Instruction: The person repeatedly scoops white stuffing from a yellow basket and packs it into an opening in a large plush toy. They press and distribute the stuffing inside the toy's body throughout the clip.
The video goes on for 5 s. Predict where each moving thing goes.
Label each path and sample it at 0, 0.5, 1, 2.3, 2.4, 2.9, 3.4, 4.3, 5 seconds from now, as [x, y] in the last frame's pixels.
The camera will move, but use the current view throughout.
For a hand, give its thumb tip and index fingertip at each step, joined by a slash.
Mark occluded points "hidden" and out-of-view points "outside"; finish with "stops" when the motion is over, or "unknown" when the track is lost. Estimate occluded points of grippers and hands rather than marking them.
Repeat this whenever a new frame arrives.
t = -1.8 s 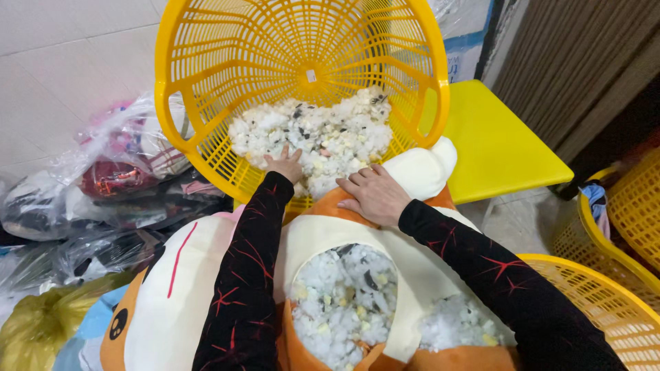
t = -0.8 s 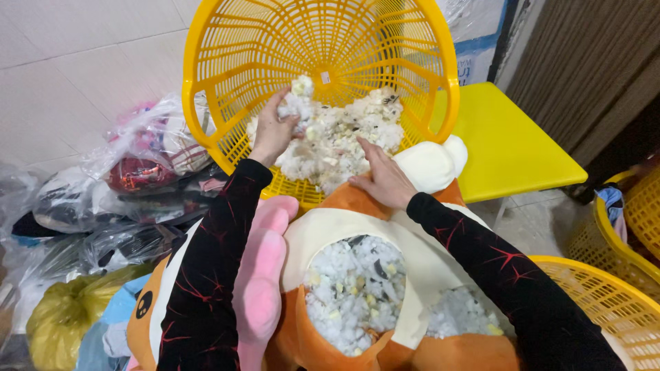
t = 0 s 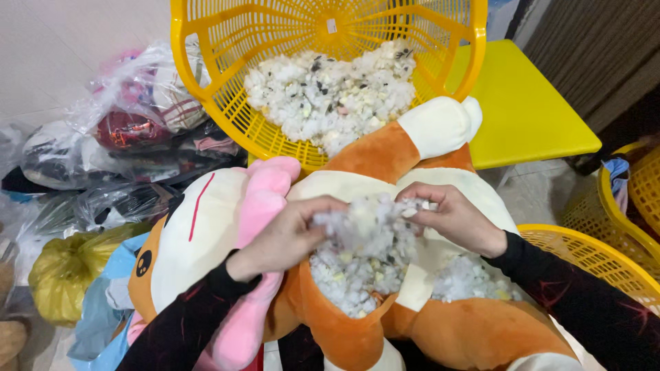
large orange and white plush toy: [338, 242] [336, 250] [341, 254] [339, 250] [339, 251] [341, 255] [342, 250] [340, 257] [340, 256]
handful of white stuffing: [369, 225] [358, 243] [366, 253] hidden hidden hidden hidden hidden hidden
handful of white stuffing: hidden hidden hidden hidden hidden hidden [346, 150] [360, 187] [400, 209]
left hand: [332, 235]/[355, 211] [348, 294]/[357, 254] [376, 313]/[330, 309] [360, 275]/[348, 240] [361, 271]/[355, 253] [332, 157]/[334, 152] [339, 153]/[345, 147] [355, 193]/[353, 189] [365, 298]/[368, 259]
right hand: [408, 215]/[397, 209] [376, 299]/[364, 240] [390, 299]/[423, 275] [377, 266]/[357, 232] [381, 267]/[360, 235] [368, 190]/[361, 161] [366, 190]/[363, 166] [364, 216]/[361, 158] [399, 214]/[402, 190]

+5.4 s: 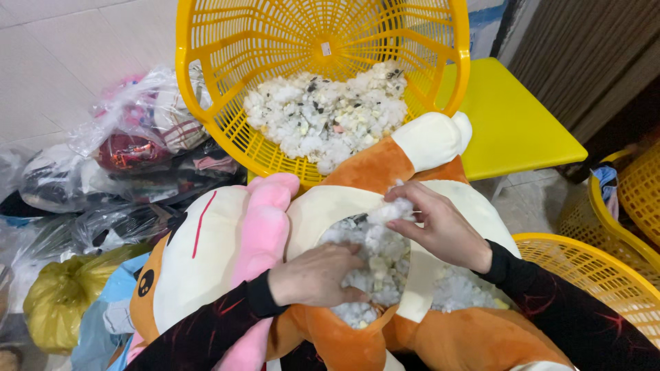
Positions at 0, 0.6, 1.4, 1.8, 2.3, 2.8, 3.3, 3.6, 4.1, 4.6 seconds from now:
large orange and white plush toy: [340, 258] [347, 256] [348, 255] [341, 251] [340, 254] [340, 251] [338, 243] [338, 237] [336, 244] [340, 251]
handful of white stuffing: [390, 214] [402, 222] hidden hidden hidden hidden hidden hidden hidden hidden
handful of white stuffing: hidden hidden hidden hidden hidden hidden [261, 103] [263, 111] [322, 146] [362, 188]
left hand: [365, 293]/[353, 267] [344, 245]/[348, 240] [368, 244]/[374, 237] [345, 278]/[374, 252] [350, 279]/[333, 261] [350, 289]/[355, 253] [296, 136]/[294, 113] [287, 143]/[270, 106] [318, 161]/[319, 153] [358, 217]/[355, 183]
right hand: [390, 224]/[389, 202] [408, 226]/[406, 216] [407, 330]/[407, 313] [418, 285]/[382, 258] [382, 282]/[402, 265] [386, 264]/[375, 236] [360, 212]/[365, 194] [357, 203]/[353, 182] [360, 192]/[352, 169] [369, 200]/[365, 158]

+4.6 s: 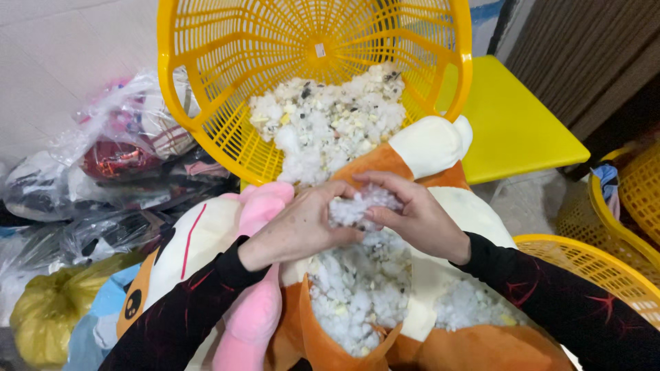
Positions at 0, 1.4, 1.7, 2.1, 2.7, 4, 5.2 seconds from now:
large orange and white plush toy: [338, 273] [340, 286] [342, 281] [342, 269] [339, 281] [347, 293] [336, 282]
handful of white stuffing: [361, 207] [355, 279] hidden hidden hidden hidden hidden
left hand: [357, 235]/[353, 198] outside/[358, 325] [352, 303]/[357, 267] [330, 266]/[323, 256] [339, 287]/[343, 263] [360, 320]/[365, 286] [317, 183]/[305, 161]
right hand: [369, 215]/[364, 170] [408, 332]/[395, 302] [378, 294]/[357, 251] [398, 250]/[414, 242] [395, 266]/[387, 248] [393, 354]/[372, 311] [337, 189]/[350, 183]

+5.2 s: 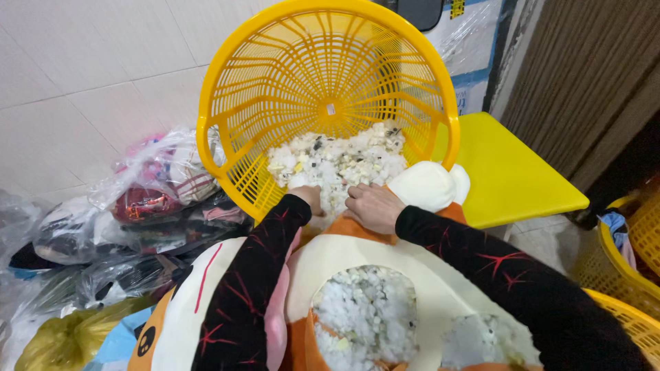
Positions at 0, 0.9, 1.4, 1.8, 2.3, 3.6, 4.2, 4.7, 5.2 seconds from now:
handful of white stuffing: [309, 185] [321, 163] [373, 274] [365, 268] [370, 283] hidden hidden hidden hidden
handful of white stuffing: hidden hidden hidden hidden hidden hidden [337, 192] [349, 183] [370, 274]
left hand: [325, 215]/[315, 195] [315, 164]/[314, 158] [373, 294]/[371, 258] [379, 337]/[380, 296] [371, 319]/[355, 284] [313, 187]/[308, 171] [329, 195]/[335, 186] [337, 187]/[337, 177] [342, 318]/[353, 277]
right hand: [343, 217]/[355, 212] [347, 202]/[359, 155] [389, 290]/[373, 250] [392, 297]/[378, 265] [388, 293]/[383, 274] [340, 208]/[352, 205] [344, 209]/[351, 202] [359, 214]/[378, 156] [410, 273]/[385, 248]

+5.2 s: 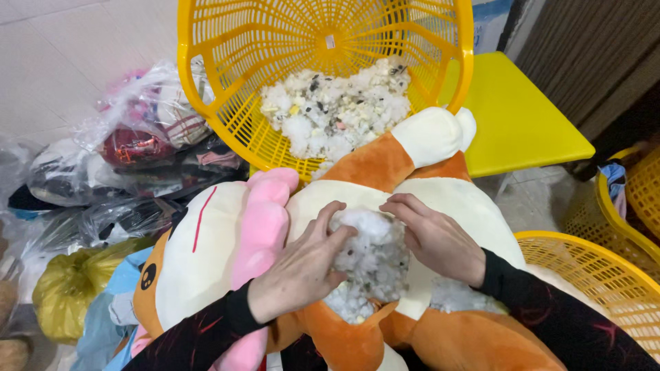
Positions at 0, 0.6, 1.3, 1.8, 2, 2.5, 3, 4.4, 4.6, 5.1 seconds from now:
left hand: [338, 278]/[351, 238] [353, 277]/[347, 274] [345, 266]/[355, 262] [339, 215]/[336, 198] [331, 205]/[332, 197] [355, 251]/[347, 177] [335, 242]/[346, 207] [354, 291]/[350, 274] [339, 277]/[322, 270] [325, 231]/[337, 218]
right hand: [410, 235]/[385, 209] [386, 268]/[377, 258] [394, 251]/[381, 230] [364, 274]/[368, 230] [372, 249]/[371, 207] [370, 253]/[368, 192] [377, 239]/[360, 207] [381, 315]/[396, 289] [391, 322]/[424, 299] [390, 264]/[385, 245]

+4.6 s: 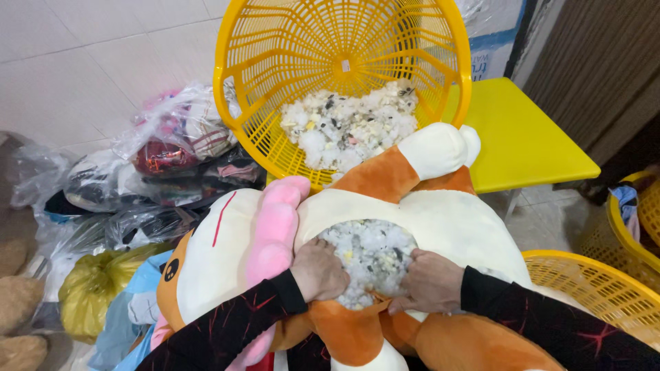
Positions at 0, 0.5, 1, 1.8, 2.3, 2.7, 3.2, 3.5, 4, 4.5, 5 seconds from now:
large orange and white plush toy: [351, 258] [345, 256] [341, 244] [346, 247] [346, 247] [346, 247] [345, 253] [347, 255] stops
handful of white stuffing: hidden hidden [308, 148] [347, 130] [346, 132] [360, 141] [364, 239] [370, 253] hidden hidden hidden
left hand: [344, 274]/[328, 269] [332, 226]/[343, 215] [309, 162]/[300, 140] [340, 144]/[325, 142] [329, 127]/[315, 112] [345, 140]/[344, 125] [366, 293]/[363, 268] [377, 310]/[358, 291] [360, 285]/[341, 287] [352, 280]/[342, 266] [352, 276]/[361, 253]
right hand: [393, 315]/[426, 295] [391, 256]/[387, 239] [340, 176]/[360, 178] [359, 150]/[377, 113] [373, 148]/[384, 115] [380, 141]/[394, 110] [381, 277]/[369, 252] [394, 332]/[398, 288] [403, 315]/[391, 275] [379, 288]/[414, 272] [394, 288]/[402, 270]

